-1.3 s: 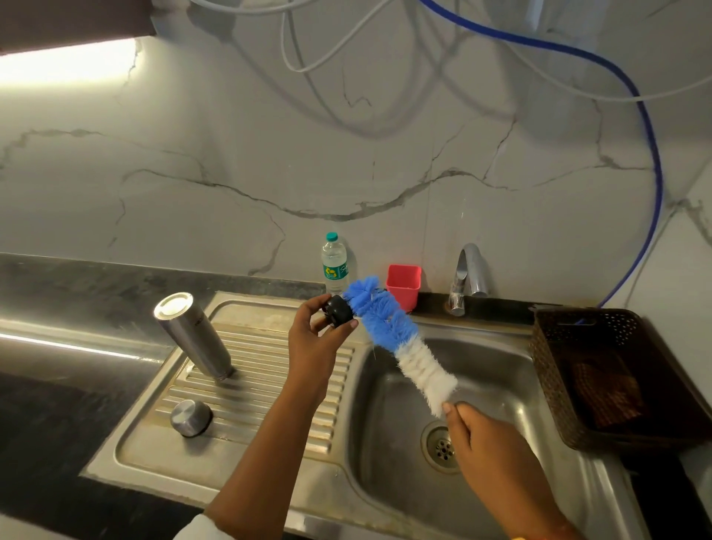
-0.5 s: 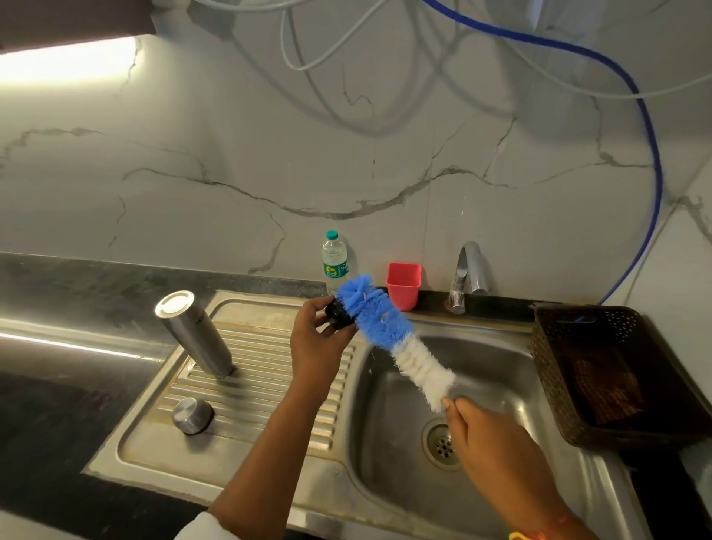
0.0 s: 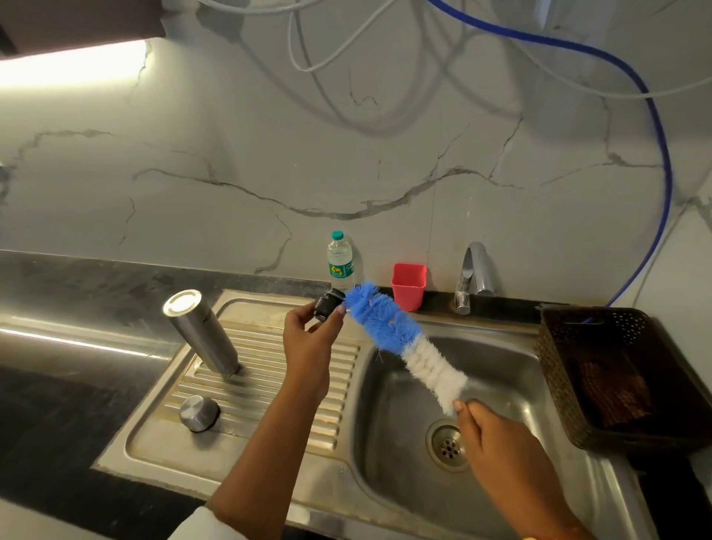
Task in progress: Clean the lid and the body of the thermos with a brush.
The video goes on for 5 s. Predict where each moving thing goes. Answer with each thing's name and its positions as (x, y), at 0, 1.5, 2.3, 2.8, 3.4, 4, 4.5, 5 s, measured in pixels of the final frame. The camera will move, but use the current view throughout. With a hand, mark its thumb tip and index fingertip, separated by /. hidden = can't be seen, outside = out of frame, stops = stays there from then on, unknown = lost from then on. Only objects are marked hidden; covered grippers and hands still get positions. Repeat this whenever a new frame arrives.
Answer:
blue and white bottle brush: (414, 346) (394, 352) (358, 347) (351, 346) (357, 331) (343, 329) (346, 325) (354, 331)
black thermos stopper: (329, 304) (329, 324) (297, 308) (284, 300) (304, 306) (303, 322) (307, 318) (316, 323)
left hand: (340, 310)/(322, 310) (342, 328)/(336, 323) (302, 314)/(303, 309) (290, 312)/(289, 303) (298, 316)/(302, 304) (290, 321)/(315, 311) (294, 319)/(321, 312) (304, 329)/(323, 319)
right hand: (460, 407)/(469, 430) (431, 411)/(439, 444) (383, 408)/(391, 438) (374, 410)/(376, 441) (375, 395)/(379, 428) (360, 395)/(361, 425) (366, 392)/(366, 425) (376, 395)/(379, 431)

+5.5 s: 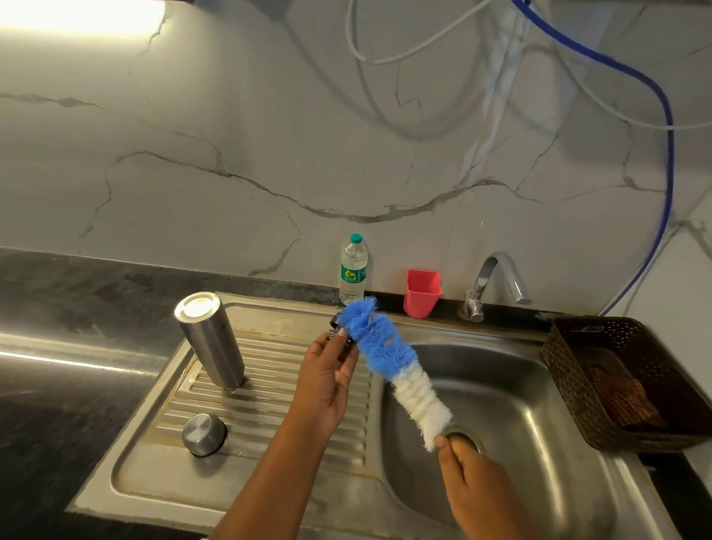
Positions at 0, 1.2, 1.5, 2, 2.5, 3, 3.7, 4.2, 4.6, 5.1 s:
blue and white bottle brush: (405, 370) (402, 353) (396, 339) (408, 369) (414, 370) (431, 350) (423, 357) (414, 358) (422, 363) (425, 368)
black thermos stopper: (340, 327) (343, 322) (365, 343) (328, 306) (369, 338) (391, 366) (366, 337) (357, 349) (357, 341) (360, 341)
left hand: (347, 334)/(345, 330) (352, 330)/(346, 325) (363, 338)/(367, 336) (318, 310)/(333, 312) (359, 347)/(364, 344) (382, 376)/(386, 369) (379, 362)/(370, 333) (374, 362)/(364, 337) (368, 355)/(357, 327) (379, 355)/(366, 327)
right hand: (438, 436)/(437, 464) (433, 420)/(443, 458) (430, 409)/(439, 442) (445, 432)/(445, 465) (446, 437)/(457, 471) (466, 419)/(474, 448) (456, 424)/(468, 458) (449, 429)/(464, 465) (457, 435)/(465, 467) (461, 441)/(468, 472)

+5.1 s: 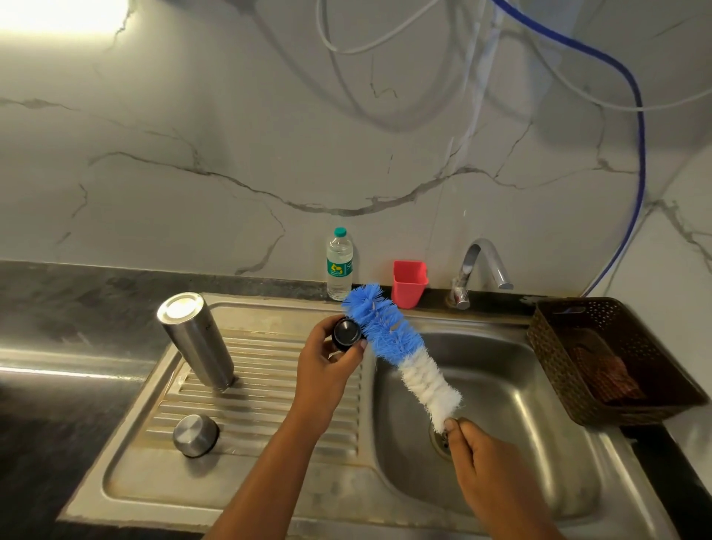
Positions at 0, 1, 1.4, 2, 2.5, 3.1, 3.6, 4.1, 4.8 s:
blue and white bottle brush: (411, 356) (419, 352) (428, 340) (392, 326) (370, 309) (362, 308) (357, 319) (367, 361) (337, 377)
black thermos stopper: (346, 333) (384, 344) (365, 339) (361, 335) (351, 327) (365, 346) (348, 346) (278, 369) (264, 399)
left hand: (365, 346)/(351, 319) (401, 361)/(389, 333) (380, 344)/(363, 338) (360, 320)/(370, 317) (346, 311)/(352, 307) (362, 339)/(363, 331) (340, 337)/(340, 331) (288, 369)/(267, 368) (277, 407)/(261, 396)
right hand: (448, 425)/(456, 454) (447, 415)/(451, 445) (454, 415)/(451, 443) (431, 386)/(439, 412) (411, 361)/(424, 383) (401, 358)/(413, 384) (398, 375)/(410, 401) (410, 416)/(423, 446) (379, 419)/(390, 448)

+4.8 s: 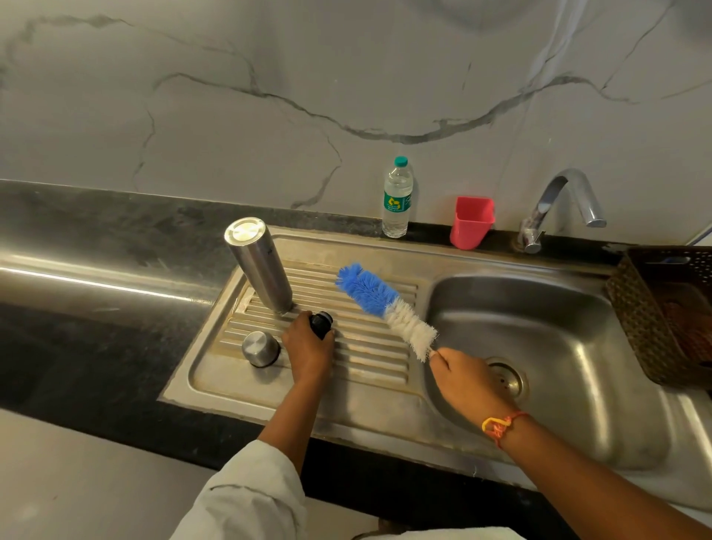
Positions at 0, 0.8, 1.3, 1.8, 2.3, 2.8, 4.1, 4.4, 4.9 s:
blue and white bottle brush: (393, 308) (391, 311) (392, 301) (460, 286) (488, 273) (498, 283) (494, 273) (491, 246) (508, 243)
steel thermos cup lid: (260, 349) (257, 328) (289, 314) (397, 274) (465, 284) (468, 293) (458, 279) (483, 284) (473, 265)
left hand: (332, 332)/(317, 321) (296, 334)/(262, 319) (309, 322)/(275, 306) (422, 285)/(404, 266) (451, 265)/(452, 266) (472, 279)/(471, 272) (460, 278)/(446, 269) (465, 285)/(471, 283) (457, 267)/(459, 260)
right hand: (434, 352)/(443, 379) (433, 352)/(442, 380) (434, 343)/(448, 375) (507, 342)/(532, 379) (531, 332)/(548, 371) (538, 338)/(559, 377) (532, 337)/(552, 378) (525, 310)/(533, 349) (537, 303)/(545, 342)

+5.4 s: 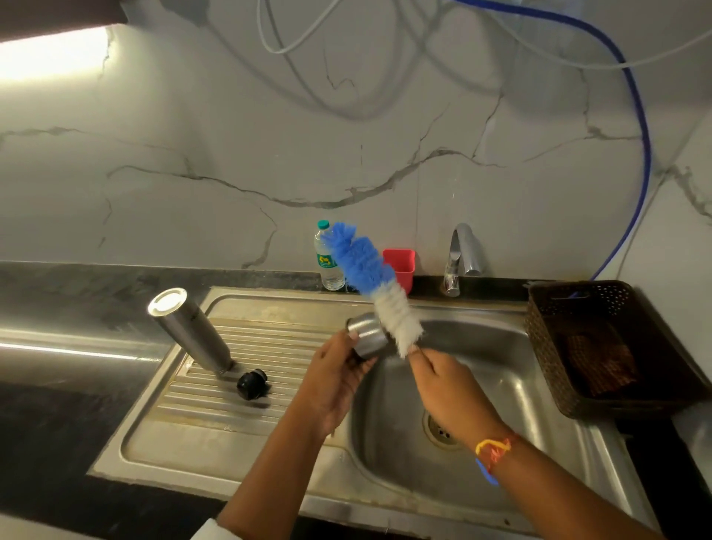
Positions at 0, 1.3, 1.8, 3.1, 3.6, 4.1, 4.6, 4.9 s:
blue and white bottle brush: (385, 289) (369, 304) (373, 306) (382, 297) (383, 280) (337, 278) (304, 298) (283, 303)
steel thermos cup lid: (368, 335) (328, 319) (335, 315) (349, 302) (361, 328) (299, 320) (254, 302) (257, 302)
left hand: (358, 336)/(371, 328) (320, 313)/(334, 303) (316, 318)/(329, 313) (348, 317)/(356, 300) (352, 341)/(361, 329) (303, 319)/(291, 312) (230, 286)/(259, 287) (239, 280)/(267, 286)
right hand: (412, 345)/(418, 380) (408, 363)/(422, 397) (411, 366)/(424, 401) (394, 368)/(405, 393) (397, 339)/(408, 361) (363, 332)/(361, 353) (354, 314)/(363, 324) (346, 320)/(354, 327)

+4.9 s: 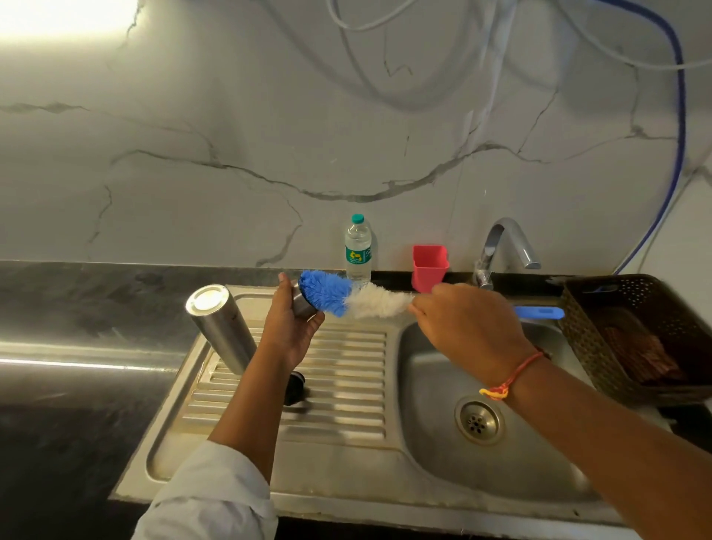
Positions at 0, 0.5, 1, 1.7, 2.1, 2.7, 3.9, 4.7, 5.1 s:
blue and white bottle brush: (352, 298) (341, 306) (344, 315) (338, 296) (332, 308) (319, 315) (337, 292) (324, 282) (318, 307)
steel thermos cup lid: (304, 299) (308, 313) (306, 320) (295, 309) (286, 298) (277, 306) (291, 305) (286, 284) (293, 286)
left hand: (288, 275)/(310, 282) (307, 293)/(318, 300) (313, 306)/(323, 314) (298, 289)/(310, 296) (283, 276)/(297, 279) (274, 279)/(285, 285) (289, 284)/(299, 286) (289, 267)/(299, 269) (287, 269)/(294, 275)
right hand: (422, 315)/(433, 321) (403, 306)/(412, 329) (419, 315)/(416, 307) (445, 283)/(458, 299) (430, 315)/(451, 342) (412, 335)/(423, 367) (426, 303)/(437, 323) (429, 297)/(435, 315) (416, 336)/(428, 352)

